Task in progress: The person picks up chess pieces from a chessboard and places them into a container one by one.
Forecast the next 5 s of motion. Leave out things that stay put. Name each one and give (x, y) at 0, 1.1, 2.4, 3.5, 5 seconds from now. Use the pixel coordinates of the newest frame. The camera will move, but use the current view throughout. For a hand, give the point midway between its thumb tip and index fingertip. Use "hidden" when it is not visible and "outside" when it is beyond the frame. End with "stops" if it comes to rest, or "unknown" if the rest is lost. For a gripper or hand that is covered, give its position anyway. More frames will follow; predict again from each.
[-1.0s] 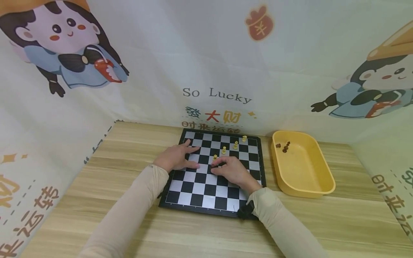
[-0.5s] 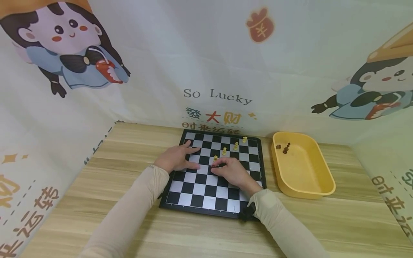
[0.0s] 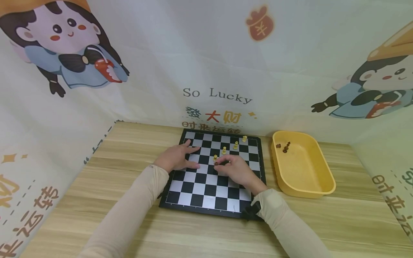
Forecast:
small dark brown chess piece: (216, 163) (240, 148) (279, 146) stops
right hand: (209, 163) (231, 150) (267, 142) (270, 144) (266, 139)

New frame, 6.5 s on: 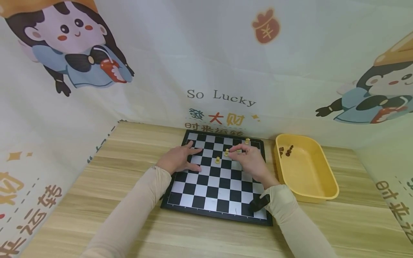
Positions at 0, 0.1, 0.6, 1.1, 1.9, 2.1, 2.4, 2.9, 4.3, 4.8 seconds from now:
cream chess pawn: (218, 161) (218, 161) (218, 161) (218, 161) (217, 159) (217, 159) (219, 159) (226, 157) (260, 148) (272, 143)
right hand: (222, 151) (219, 151) (212, 156) (211, 157) (211, 158) (211, 159) (212, 159) (219, 157) (251, 147) (263, 144)

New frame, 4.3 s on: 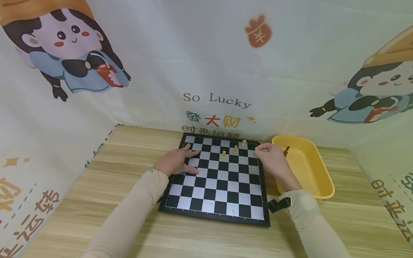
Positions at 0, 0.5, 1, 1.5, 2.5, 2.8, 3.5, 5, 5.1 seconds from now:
cream chess pawn: (256, 149) (268, 144) (280, 138) (282, 141) (280, 154) stops
right hand: (248, 149) (259, 146) (269, 140) (271, 143) (270, 156) (268, 157) (267, 147) (239, 136) (239, 137)

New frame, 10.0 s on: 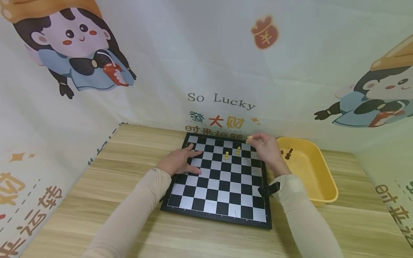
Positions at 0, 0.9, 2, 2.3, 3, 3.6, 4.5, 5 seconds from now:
cream chess rook: (249, 139) (272, 140) (291, 145) (288, 150) (286, 157) (288, 165) stops
right hand: (241, 139) (261, 141) (278, 145) (276, 149) (274, 158) (273, 157) (263, 144) (251, 141)

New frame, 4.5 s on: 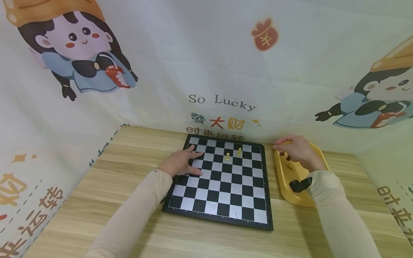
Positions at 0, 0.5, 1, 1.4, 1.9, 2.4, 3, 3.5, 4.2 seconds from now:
right hand: (264, 145) (252, 142) (240, 143) (236, 143) (233, 146) stops

